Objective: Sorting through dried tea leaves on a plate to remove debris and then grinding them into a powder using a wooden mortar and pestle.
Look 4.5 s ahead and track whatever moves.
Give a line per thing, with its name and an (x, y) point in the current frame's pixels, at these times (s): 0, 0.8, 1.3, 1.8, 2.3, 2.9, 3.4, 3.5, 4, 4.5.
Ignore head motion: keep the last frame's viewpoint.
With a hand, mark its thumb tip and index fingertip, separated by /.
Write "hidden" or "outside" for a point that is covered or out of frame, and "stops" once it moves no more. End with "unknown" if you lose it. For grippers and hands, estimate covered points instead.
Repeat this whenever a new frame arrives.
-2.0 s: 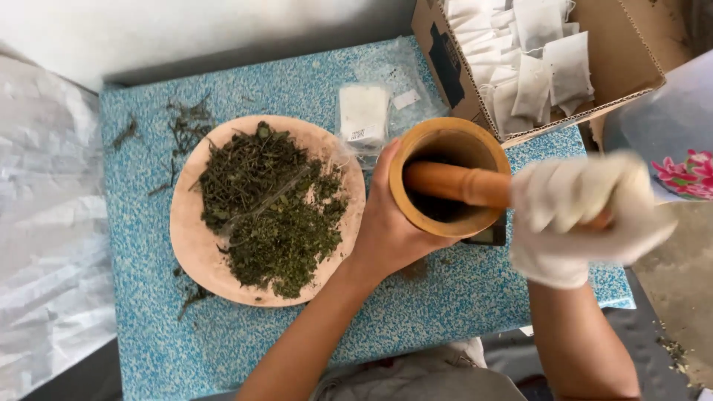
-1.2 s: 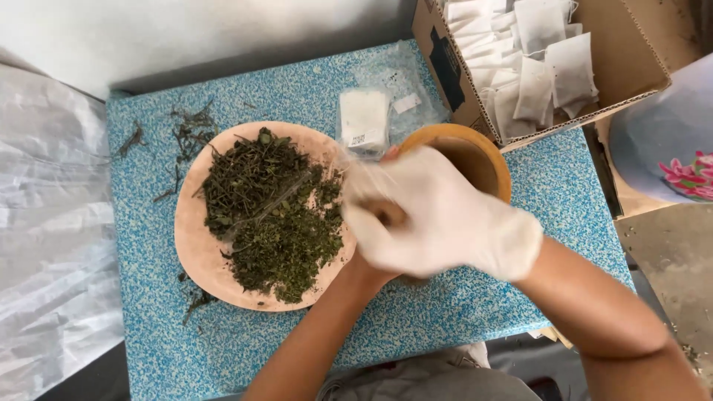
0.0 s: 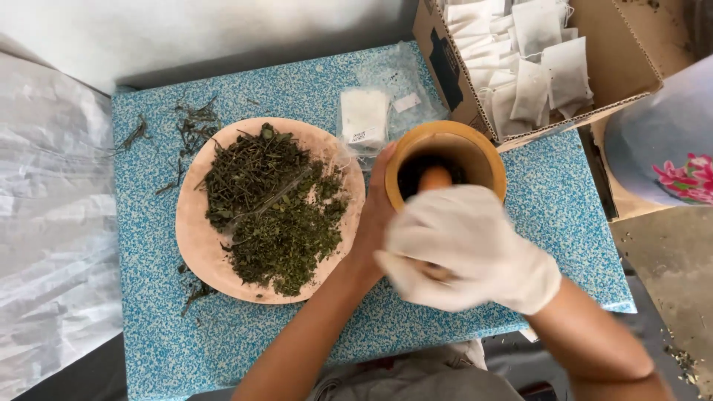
wooden pestle: (436, 195) (498, 182) (499, 171) (489, 155) (389, 154) (510, 153) (419, 167) (348, 147) (462, 219) (493, 182)
wooden mortar: (446, 173) (445, 183) (440, 183) (447, 174) (437, 209) (448, 178) (432, 205) (477, 169) (452, 179) (446, 176)
left hand: (443, 220)/(389, 151) (465, 236)/(397, 141) (462, 235)/(408, 139) (460, 234)/(405, 137) (460, 241)/(424, 158) (466, 234)/(405, 137) (470, 243)/(404, 141) (470, 240)/(406, 140) (464, 240)/(397, 139) (460, 234)/(394, 139)
right hand: (388, 249)/(407, 262) (542, 209)/(528, 214) (514, 206)/(546, 193) (553, 98)/(569, 119) (353, 147)/(367, 187) (603, 103)/(583, 115) (363, 67)/(376, 110) (336, 126)/(356, 159) (477, 251)/(480, 258) (585, 177)/(567, 193)

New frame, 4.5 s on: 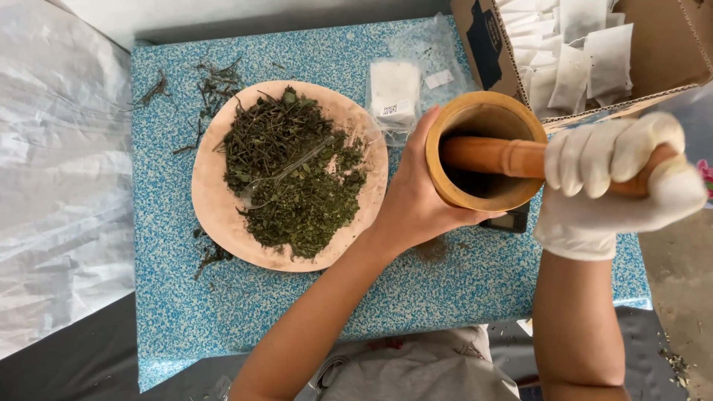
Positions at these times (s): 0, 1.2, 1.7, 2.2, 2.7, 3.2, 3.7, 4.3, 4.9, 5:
wooden pestle: (540, 160) (526, 180) (497, 98) (481, 174) (535, 163) (474, 114) (488, 177) (527, 179) (533, 146) (532, 136)
left hand: (492, 216)/(435, 112) (492, 216)/(434, 111) (492, 219)/(435, 108) (456, 194)/(426, 127) (491, 213)/(435, 117) (489, 218)/(430, 115) (479, 213)/(428, 116) (492, 217)/(437, 111) stops
right hand: (648, 158)/(622, 175) (603, 183)/(576, 208) outside/(500, 27) (427, 211)/(447, 227) (660, 150)/(629, 177) (456, 25)/(465, 48) (461, 220)/(469, 221) (665, 180)/(598, 199) (627, 57)/(645, 106) (607, 43)/(622, 91)

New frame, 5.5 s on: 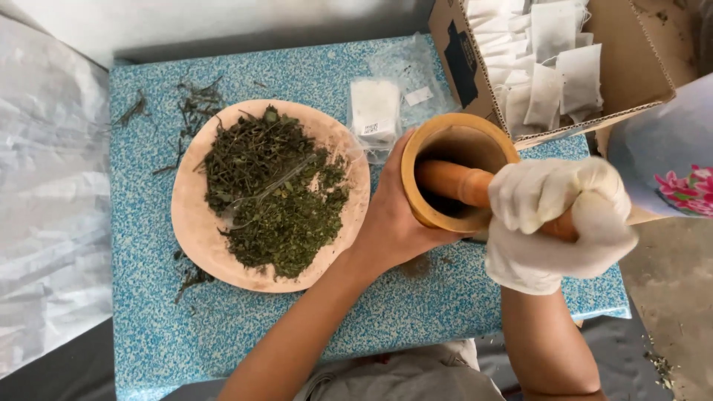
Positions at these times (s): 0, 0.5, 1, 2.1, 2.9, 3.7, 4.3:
wooden pestle: (490, 192) (462, 131) (396, 208) (452, 128) (456, 205) (510, 171) (437, 134)
left hand: (471, 233)/(413, 132) (472, 238)/(415, 134) (457, 234)/(424, 157) (472, 235)/(417, 130) (439, 210)/(401, 138) (472, 236)/(415, 135) (473, 239)/(416, 135)
right hand: (610, 229)/(554, 221) (471, 49)/(472, 84) (363, 197)/(386, 209) (414, 21)/(434, 52) (407, 266)/(428, 269) (674, 140)/(634, 201) (394, 50)/(403, 73)

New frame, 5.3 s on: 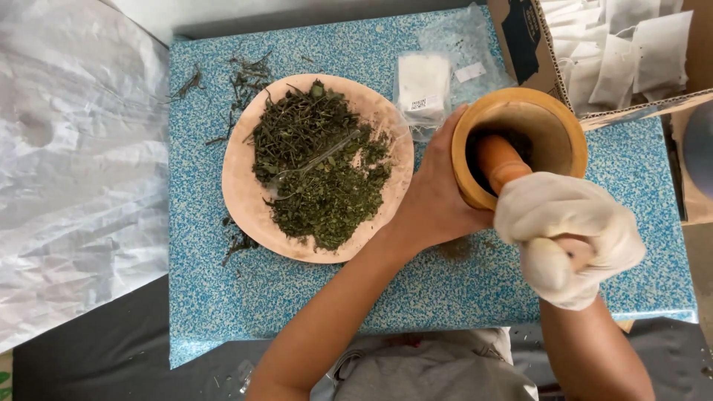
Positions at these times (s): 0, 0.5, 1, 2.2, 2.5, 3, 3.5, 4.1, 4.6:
wooden pestle: (521, 187) (535, 195) stops
pile of crushed green tea leaves: (330, 198) (330, 198) (330, 198) (316, 213) (305, 216) (293, 218) stops
left hand: (512, 220)/(462, 113) (518, 225)/(454, 108) (363, 160)/(362, 120) (317, 136)/(309, 145) (316, 134)/(312, 141) (295, 125)/(294, 122) (271, 116)/(272, 115) (261, 111)/(262, 106) (251, 107)/(251, 102)
right hand: (535, 239)/(519, 246) (581, 243)/(579, 214) (377, 269)/(365, 252) (356, 161)/(344, 141) (332, 184)/(318, 174) (336, 199)/(323, 176) (328, 201)/(319, 181) (337, 166)/(337, 138) (327, 208)/(338, 162)

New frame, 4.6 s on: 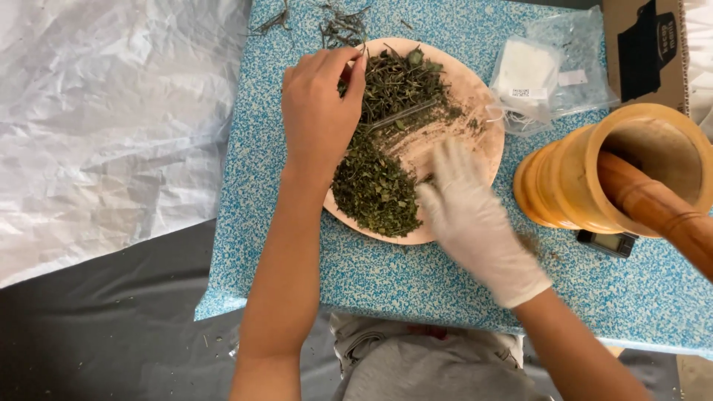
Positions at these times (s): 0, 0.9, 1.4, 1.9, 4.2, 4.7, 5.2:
wooden pestle: (672, 215) (672, 215) (672, 215) (672, 215) outside outside (710, 235)
wooden mortar: (619, 173) (619, 173) (619, 173) (619, 173) (633, 213) (624, 218) (626, 238)
pile of crushed green tea leaves: (375, 192) (365, 188) (353, 182) (379, 195) stops
left hand: (363, 62)/(361, 57) (361, 61)/(360, 55) (361, 62)/(360, 59) (385, 57)/(385, 30) (631, 265)/(666, 183) (638, 276)/(676, 183) (644, 280)/(678, 227)
right hand: (418, 188)/(434, 141) (387, 173)/(401, 132) (356, 194)/(368, 144) (463, 241)/(458, 214) (696, 257)/outside outside outside

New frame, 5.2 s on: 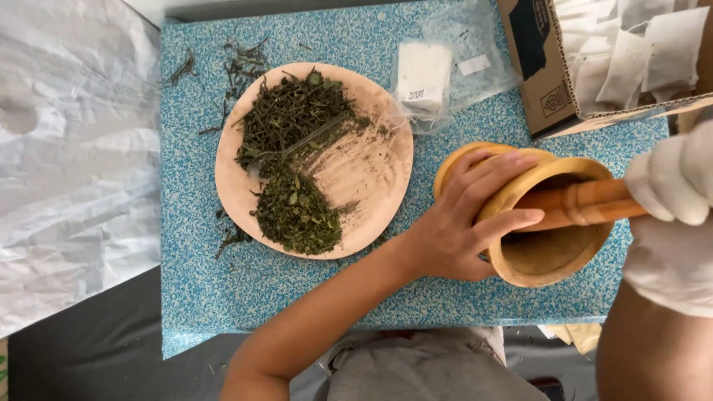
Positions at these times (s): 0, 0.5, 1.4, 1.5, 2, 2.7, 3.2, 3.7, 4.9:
wooden pestle: (618, 200) (546, 248) (610, 219) (592, 219) (578, 187) (513, 186) (489, 140) (567, 119) (491, 126)
wooden mortar: (533, 216) (536, 193) (529, 183) (524, 181) (511, 165) (513, 154) (499, 184) (515, 166) (529, 175)
left hand: (536, 259)/(536, 207) (534, 235)/(512, 166) (534, 240)/(506, 151) (530, 239)/(502, 147) (524, 223)/(478, 127) (506, 222)/(468, 124) (521, 235)/(470, 110) (523, 220)/(475, 109) (535, 209)/(493, 95)
right hand: (704, 197)/outside (608, 385)/(537, 340) outside outside outside/(688, 226) (488, 251)/(488, 246) (433, 56)/(432, 87) outside/(634, 25) (456, 69)/(488, 123)

